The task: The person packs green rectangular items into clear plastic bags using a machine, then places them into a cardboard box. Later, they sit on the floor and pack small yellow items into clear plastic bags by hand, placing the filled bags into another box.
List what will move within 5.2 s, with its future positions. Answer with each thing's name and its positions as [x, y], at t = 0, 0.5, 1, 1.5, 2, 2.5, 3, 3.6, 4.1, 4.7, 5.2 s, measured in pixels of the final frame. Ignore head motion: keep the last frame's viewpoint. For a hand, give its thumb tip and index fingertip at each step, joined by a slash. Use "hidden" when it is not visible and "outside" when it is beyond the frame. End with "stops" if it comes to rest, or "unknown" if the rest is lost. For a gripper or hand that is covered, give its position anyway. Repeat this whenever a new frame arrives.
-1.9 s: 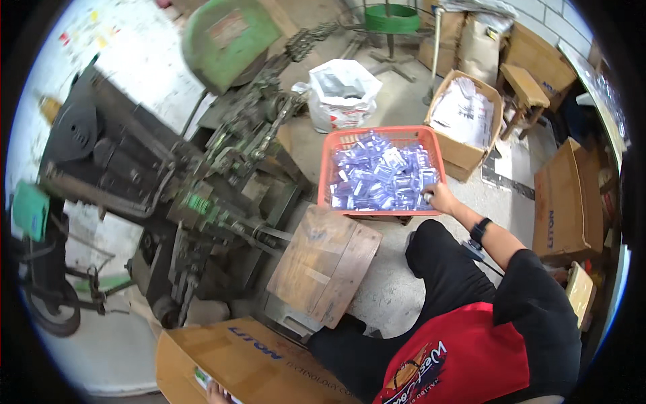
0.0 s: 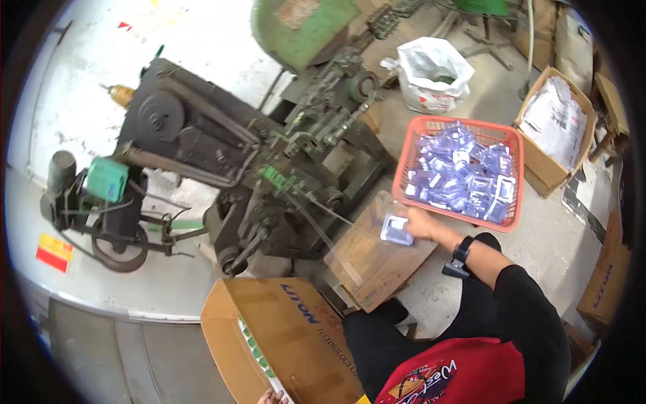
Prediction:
left hand: [269, 401]/[267, 393] [273, 383]/[269, 377] [359, 304]/[361, 295] [524, 156]/[518, 156] [595, 80]/[589, 83] unknown
right hand: [403, 225]/[396, 219] [409, 228]/[400, 207] [525, 280]/[523, 277] [595, 323]/[595, 324] unknown

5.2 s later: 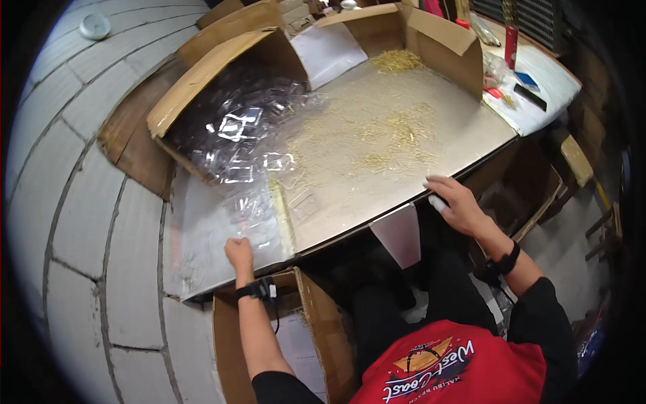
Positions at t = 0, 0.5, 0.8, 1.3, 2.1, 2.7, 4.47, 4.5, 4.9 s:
clear plastic blister tray: [252, 232] [360, 250] [378, 296] [415, 278] [416, 275] [415, 275] [402, 288] [401, 288] [396, 285]
bunch of loose gold pins: [394, 136] [382, 136] [392, 158] [384, 172] [380, 180] [374, 182] [361, 173] stops
left hand: [245, 238]/[243, 242] [350, 251]/[347, 242] [366, 296]/[366, 289] [396, 272]/[406, 267] [399, 266]/[409, 263] [394, 264]/[406, 261] [386, 280]/[397, 276] [385, 279]/[396, 275] [378, 269]/[394, 265]
right hand: [435, 201]/[428, 186] [387, 168]/[387, 147] [415, 155]/[409, 141] [392, 217]/[393, 191] [434, 235]/[416, 221] [413, 216]/[397, 206] [423, 270]/[414, 257] [419, 275]/[409, 258] [406, 286]/[390, 274]

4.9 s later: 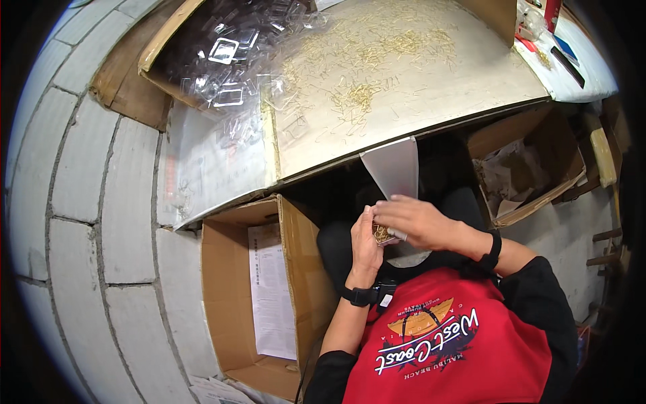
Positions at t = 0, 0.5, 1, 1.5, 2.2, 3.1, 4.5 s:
clear plastic blister tray: [385, 230] [386, 225] [372, 214] [298, 82] [298, 94] [380, 212] [388, 223]
left hand: [366, 209]/[385, 207] [370, 213]/[379, 207] [370, 215]/[361, 202] [301, 87]/[289, 66] [291, 89]/[284, 88] [357, 205]/[370, 195] [373, 222]/[381, 204]
right hand: [393, 234]/[377, 218] [404, 225]/[389, 208] [409, 199]/[401, 190] [425, 195]/[417, 187] [431, 192]/[422, 182] [400, 189]/[399, 178] [410, 229]/[399, 222]

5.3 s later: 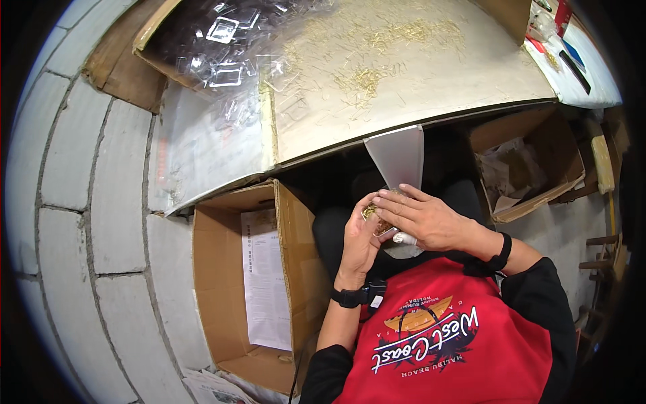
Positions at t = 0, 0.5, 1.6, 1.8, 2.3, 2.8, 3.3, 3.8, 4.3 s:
clear plastic blister tray: [380, 219] [379, 205] [267, 210] [255, 222] [250, 244] [273, 240] [273, 240] hidden hidden
clear plastic blister tray: [296, 110] [296, 110] [296, 110] [296, 110] [296, 110] [296, 110] [296, 110] [292, 104] [353, 218]
bunch of loose gold pins: [362, 81] [362, 81] [362, 81] [362, 81] [362, 81] [362, 81] [362, 81] [362, 81] [387, 91]
left hand: [377, 213]/[378, 195] [349, 187]/[372, 183] [247, 205]/[266, 193] [238, 217]/[257, 205] [244, 251]/[248, 249] [274, 251]/[270, 246] [223, 194]/[225, 195] [281, 110]/[279, 115] [346, 222]/[341, 208]
right hand: [405, 236]/[381, 210] [405, 202]/[394, 168] [316, 233]/[280, 215] [304, 236]/[266, 223] [354, 193]/[327, 180] [353, 213]/[331, 201] [386, 169]/[369, 154] [344, 167]/[332, 151] [411, 73]/[405, 54]

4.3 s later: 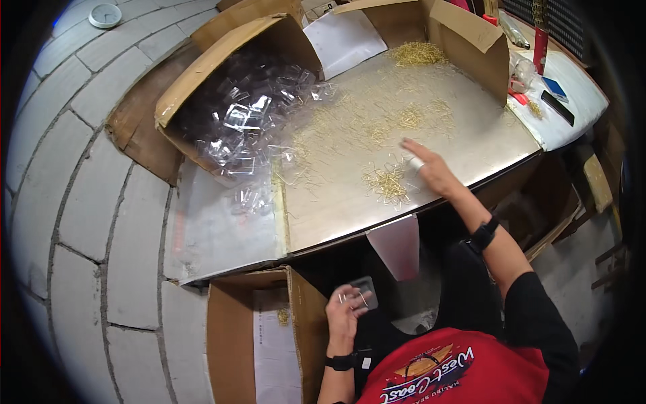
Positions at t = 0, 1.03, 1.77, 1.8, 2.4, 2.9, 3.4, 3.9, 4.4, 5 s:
clear plastic blister tray: [360, 295] [415, 283] [412, 293] [411, 294] [405, 289] [413, 288] [408, 295] [399, 285] [404, 290] [408, 290]
left hand: [354, 299]/[350, 287] [394, 273]/[409, 271] [402, 283]/[409, 279] [401, 282]/[408, 278] [393, 279]/[400, 274] [394, 272]/[406, 266] [390, 281]/[405, 280] [386, 274]/[394, 271] [384, 271]/[402, 273] [390, 271]/[407, 274]
right hand: [408, 162]/[403, 142] [436, 263]/[422, 253] [335, 183]/[328, 169] [332, 181]/[325, 168] [382, 194]/[374, 171] [407, 252]/[393, 239] [424, 288]/[415, 269] [422, 293]/[408, 277] [407, 275]/[402, 269] [403, 273]/[401, 270]

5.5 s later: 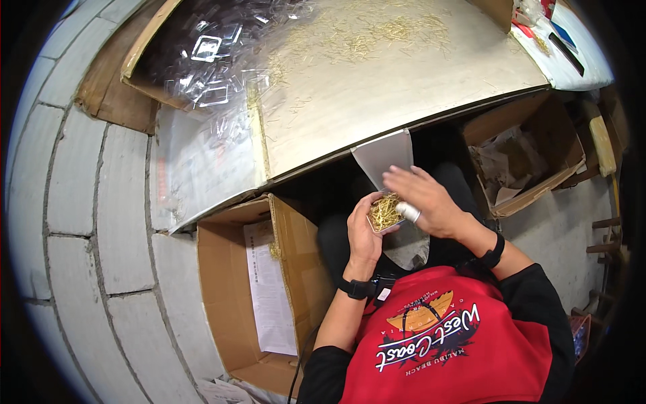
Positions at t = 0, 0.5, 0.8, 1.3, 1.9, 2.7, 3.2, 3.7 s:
clear plastic blister tray: [387, 212] [384, 208] [373, 205] [232, 229] [266, 245] hidden hidden hidden
clear plastic blister tray: hidden hidden hidden hidden hidden [274, 97] [288, 115] [380, 225]
left hand: [367, 200]/[381, 194] [360, 197]/[378, 193] [343, 192]/[366, 187] [211, 233]/[221, 223] [265, 252]/[266, 252] [260, 108]/[255, 119] [274, 119]/[272, 117] [371, 220]/[373, 214]
right hand: [402, 206]/[390, 182] [404, 222]/[385, 201] [398, 212]/[395, 160] [392, 181]/[383, 147] [393, 198]/[376, 180] [332, 51]/[333, 36] [400, 66]/[396, 50] [365, 107]/[352, 91]

